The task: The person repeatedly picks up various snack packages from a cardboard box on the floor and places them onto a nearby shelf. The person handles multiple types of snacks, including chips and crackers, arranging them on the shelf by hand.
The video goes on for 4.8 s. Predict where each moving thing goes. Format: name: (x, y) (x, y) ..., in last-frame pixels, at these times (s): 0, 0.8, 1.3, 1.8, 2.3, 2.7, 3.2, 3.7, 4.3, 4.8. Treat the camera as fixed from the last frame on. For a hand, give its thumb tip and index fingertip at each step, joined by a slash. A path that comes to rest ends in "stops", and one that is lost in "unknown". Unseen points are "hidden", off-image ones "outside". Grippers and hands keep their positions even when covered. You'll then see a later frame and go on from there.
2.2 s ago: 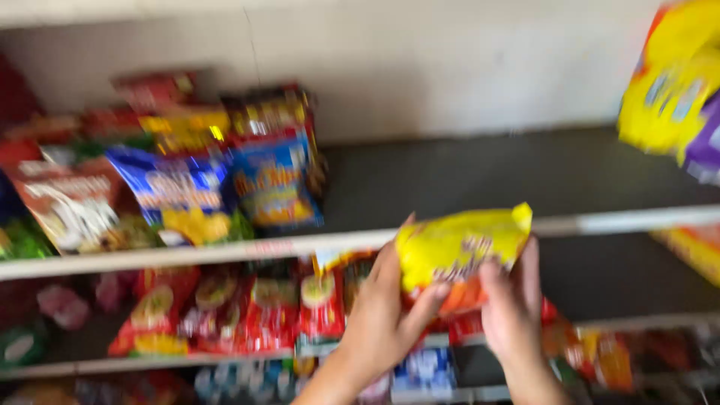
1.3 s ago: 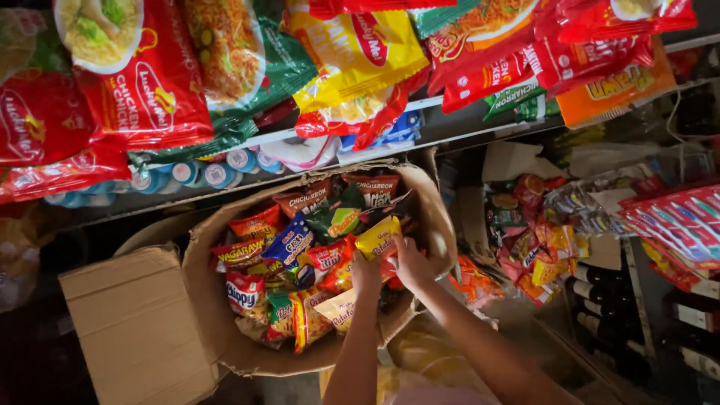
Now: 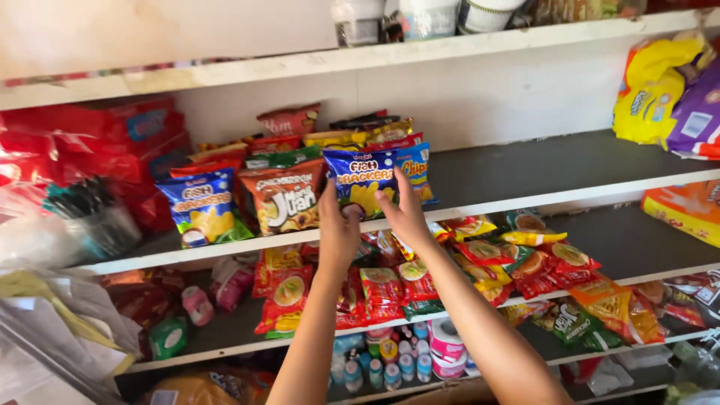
blue Fish Crackers bag: (362, 180) (395, 358) outside outside hidden hidden hidden hidden outside outside
light blue Mr. Chips bag: (413, 172) (413, 172) (413, 172) (413, 172) (413, 172) (391, 195) (390, 200) (409, 267) outside outside
left hand: (351, 207)/(330, 181) (383, 371)/(371, 349) outside outside (405, 333)/(400, 301) (389, 226)/(361, 199) (390, 223)/(359, 197) (410, 296)/(368, 253) outside outside
right hand: (377, 193)/(394, 165) (415, 355)/(423, 348) outside outside (414, 331)/(408, 308) (408, 219)/(412, 192) (407, 225)/(409, 191) (431, 285)/(426, 260) outside outside

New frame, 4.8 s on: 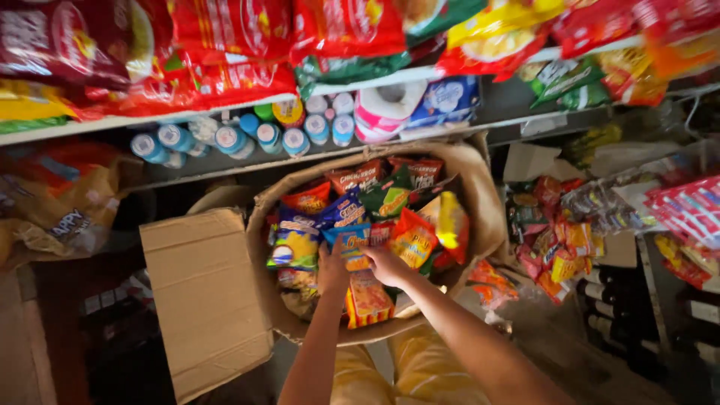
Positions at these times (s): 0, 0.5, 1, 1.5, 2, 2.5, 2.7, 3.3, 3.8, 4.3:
red Chippy bag: hidden hidden hidden hidden hidden (328, 287) (332, 296) (330, 307) hidden hidden
left hand: (341, 260)/(340, 234) (356, 207)/(343, 152) unknown
right hand: (373, 264)/(357, 242) (372, 215)/(358, 156) unknown

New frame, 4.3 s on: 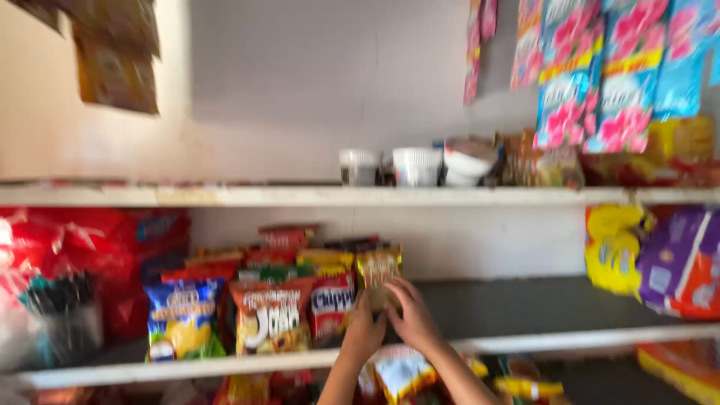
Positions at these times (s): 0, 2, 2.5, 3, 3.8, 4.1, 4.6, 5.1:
gold Patata snack bag: (379, 273) outside stops
magenta Magic snack bag: hidden hidden (388, 242) (388, 242) (377, 276) (390, 270) outside outside

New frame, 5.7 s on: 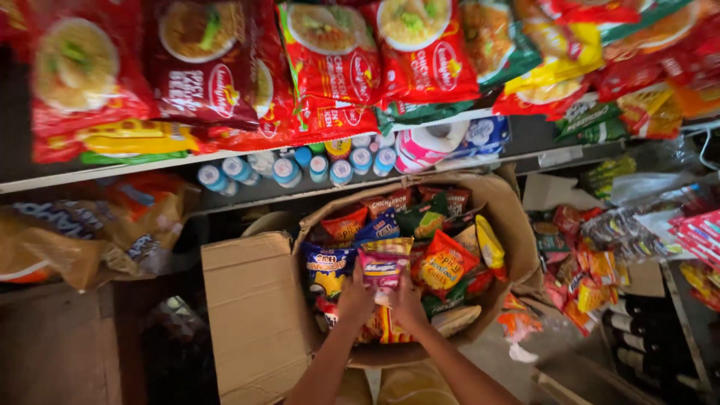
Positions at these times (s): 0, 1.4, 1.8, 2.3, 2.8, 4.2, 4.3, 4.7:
left hand: (375, 284)/(354, 254) outside outside outside unknown
right hand: (386, 287)/(403, 267) outside outside outside unknown

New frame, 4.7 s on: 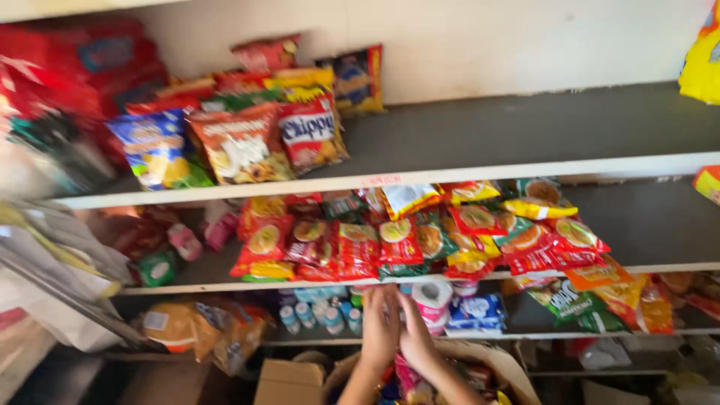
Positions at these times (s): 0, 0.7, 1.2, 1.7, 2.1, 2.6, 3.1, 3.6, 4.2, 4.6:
red Chippy bag: (311, 134) (311, 147) (329, 157) (384, 335) (391, 397) (390, 402) (383, 403) stops
yellow Pillows bag: (302, 83) (302, 83) (302, 83) (302, 83) (302, 83) (302, 83) (302, 83) (304, 143) (339, 155) (343, 247)
left hand: (394, 301)/(392, 284) (340, 191)/(299, 155) (342, 184)/(311, 151) (373, 349)/(368, 320) outside/(383, 391) outside/(386, 400) (375, 357)/(376, 330) (326, 197)/(325, 176) (344, 181)/(318, 150) (376, 259)/(366, 231)
right hand: (395, 318)/(398, 293) (335, 162)/(362, 125) (358, 155)/(366, 140) (408, 336)/(419, 323) outside/(413, 403) outside (374, 349)/(379, 328) (340, 191)/(338, 164) (356, 160)/(371, 139) (384, 243)/(403, 223)

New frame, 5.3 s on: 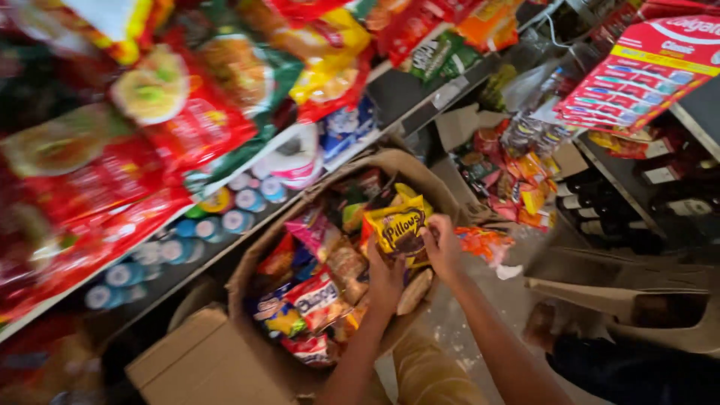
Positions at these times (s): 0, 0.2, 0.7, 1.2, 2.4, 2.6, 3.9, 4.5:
yellow Pillows bag: (401, 228) (408, 225) (414, 228) (444, 241) stops
pale yellow Potato Fries bag: outside outside outside outside outside hidden (403, 255) (407, 282)
left hand: (401, 253)/(373, 232) (417, 252)/(394, 230) (428, 249)/(423, 251) (361, 202)/(330, 186) outside outside (408, 262)/(381, 261) (373, 258)/(362, 240)
right hand: (418, 230)/(428, 217) (418, 232)/(418, 216) (434, 248)/(418, 227) (360, 210)/(332, 185) outside unknown

